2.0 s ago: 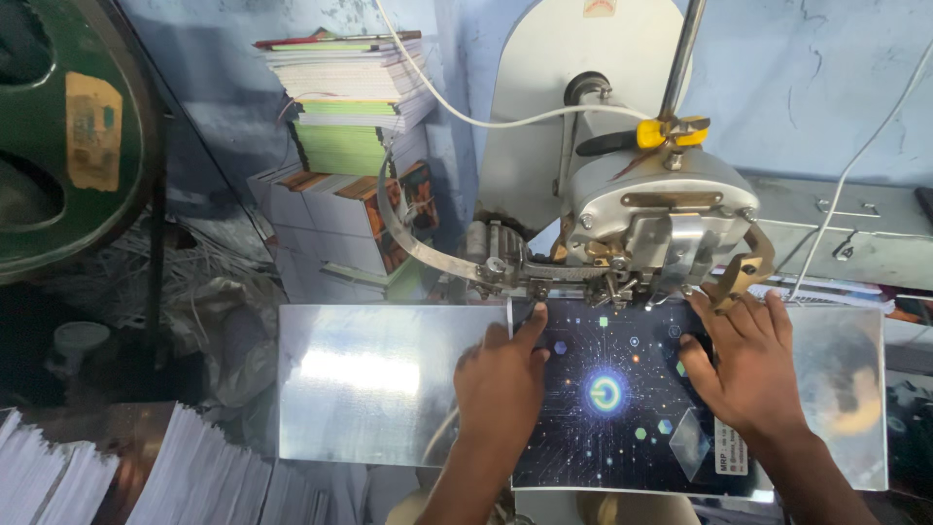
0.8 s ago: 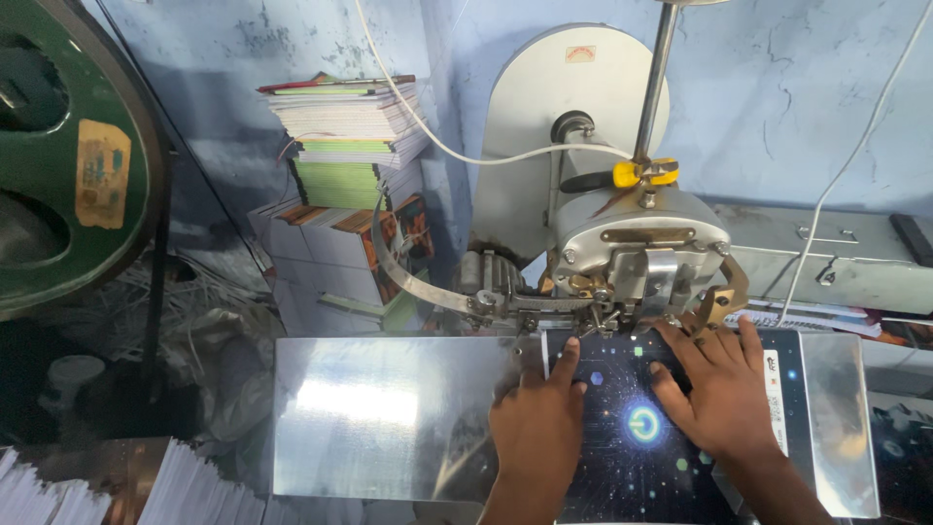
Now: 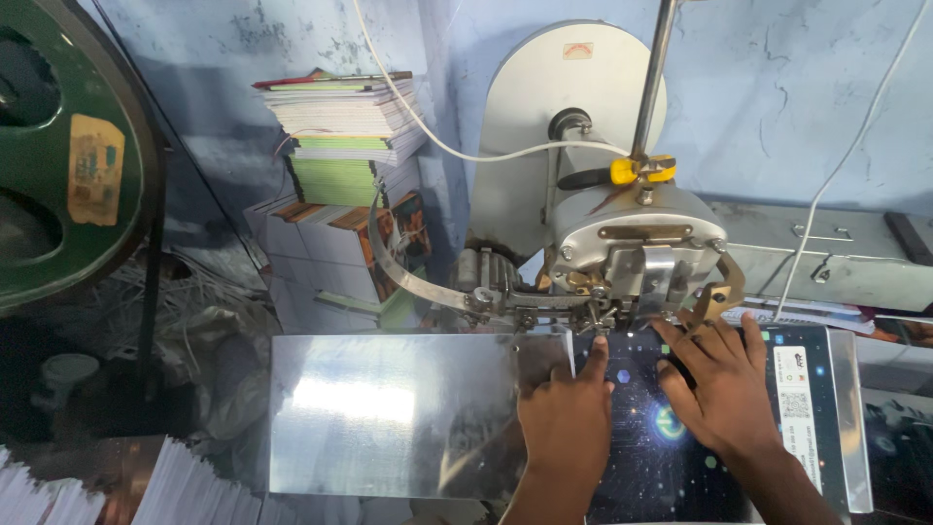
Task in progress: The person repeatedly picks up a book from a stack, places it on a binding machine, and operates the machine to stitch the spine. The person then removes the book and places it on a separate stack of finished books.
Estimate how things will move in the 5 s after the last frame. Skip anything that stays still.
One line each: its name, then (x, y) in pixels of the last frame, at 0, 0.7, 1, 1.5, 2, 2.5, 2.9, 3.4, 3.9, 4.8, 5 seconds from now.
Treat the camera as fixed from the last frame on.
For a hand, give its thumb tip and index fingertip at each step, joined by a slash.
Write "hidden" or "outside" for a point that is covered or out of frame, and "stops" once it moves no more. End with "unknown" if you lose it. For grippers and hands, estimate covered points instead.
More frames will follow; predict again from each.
notebook with dark blue futuristic cover: (709, 427) (709, 425) (711, 426) (721, 426) (721, 426) (754, 419) (766, 414) (803, 406) (842, 387) outside outside
left hand: (608, 389)/(599, 342) (612, 390)/(604, 341) (611, 391)/(604, 341) (615, 395)/(609, 341) (615, 401)/(609, 344) (614, 416)/(604, 349) stops
right hand: (665, 372)/(662, 322) (668, 369)/(664, 320) (667, 371)/(664, 321) (685, 372)/(699, 347) (747, 394)/(724, 324) (786, 382)/(762, 329) (801, 370)/(783, 335) (855, 355)/(861, 338) (924, 346)/(932, 340) outside outside

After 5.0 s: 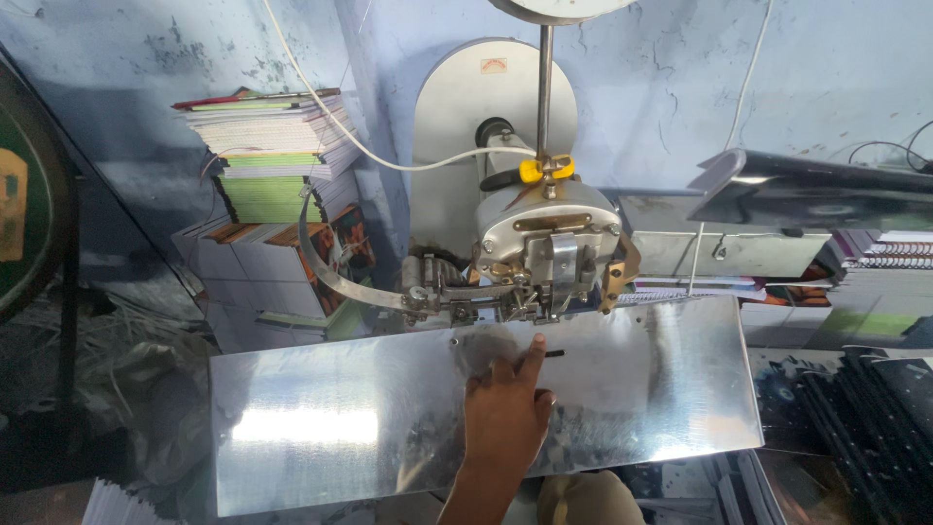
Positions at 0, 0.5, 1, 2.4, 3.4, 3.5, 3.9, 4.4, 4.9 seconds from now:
notebook with dark blue futuristic cover: (824, 197) (778, 277) (765, 315) (758, 334) (746, 337) (746, 339) (753, 352) (778, 356) (851, 357)
left hand: (550, 399)/(536, 338) (547, 399)/(537, 338) (549, 400)/(536, 339) (670, 339)/(672, 365) (675, 347)/(666, 376) (673, 346)/(666, 375) (671, 346)/(669, 375) (677, 348)/(674, 379) (679, 349)/(677, 373)
right hand: (863, 273)/(866, 278) (841, 287)/(846, 294) (794, 359)/(790, 336) (712, 390)/(717, 358) (701, 430)/(735, 396) (729, 430)/(748, 409) (814, 455)/(812, 452) (809, 462)/(796, 436) (890, 475)/(879, 448)

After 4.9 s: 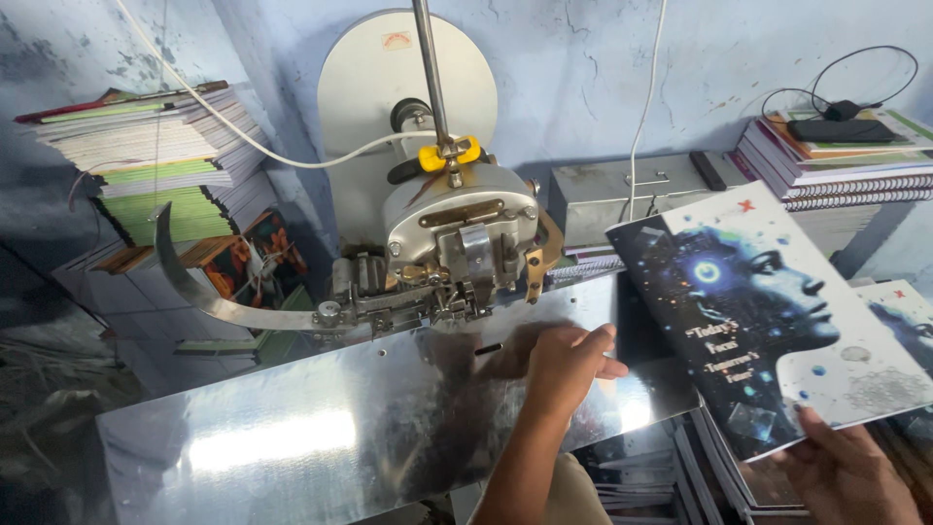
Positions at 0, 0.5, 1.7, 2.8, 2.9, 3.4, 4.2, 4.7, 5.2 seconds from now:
notebook with dark blue futuristic cover: (765, 316) (823, 330) (839, 354) stops
left hand: (609, 327)/(611, 349) (608, 336)/(609, 353) (610, 348)/(615, 362) (608, 351)/(617, 362) (601, 351)/(615, 356) (595, 355)/(609, 362) (603, 360)/(612, 365) (503, 389)/(511, 372) (396, 390)/(398, 377)
right hand: (812, 416)/(802, 390) (857, 427)/(852, 406) (671, 441)/(678, 439) (740, 330)/(746, 327) (724, 318)/(737, 305) (623, 310)/(632, 273) (589, 299)/(597, 279) stops

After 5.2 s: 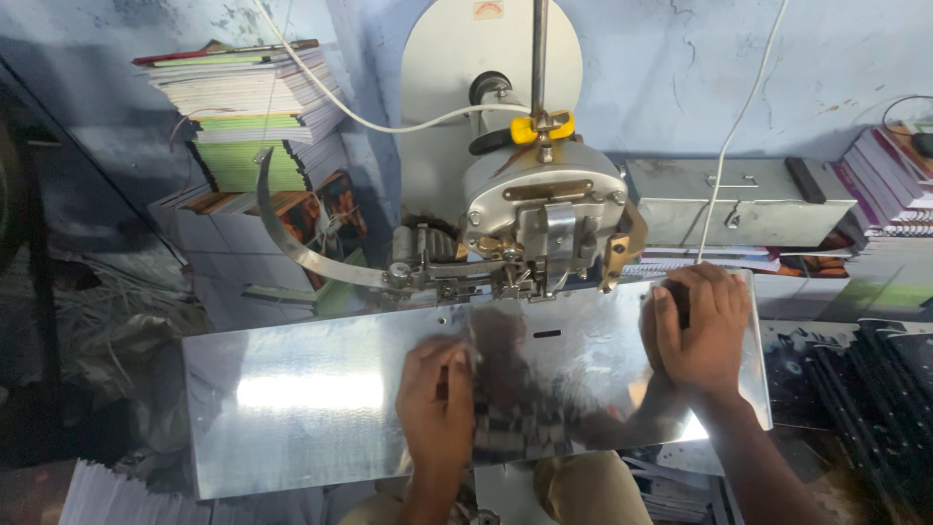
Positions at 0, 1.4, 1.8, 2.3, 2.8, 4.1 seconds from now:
left hand: (458, 359)/(461, 347) (397, 360)/(386, 337) (386, 378)/(386, 340) (354, 376)/(344, 346) (361, 376)/(348, 347) outside
right hand: (661, 297)/(673, 275) (602, 357)/(603, 316) (518, 381)/(496, 350) (441, 377)/(415, 341) (383, 359)/(360, 323) (378, 353)/(368, 312)

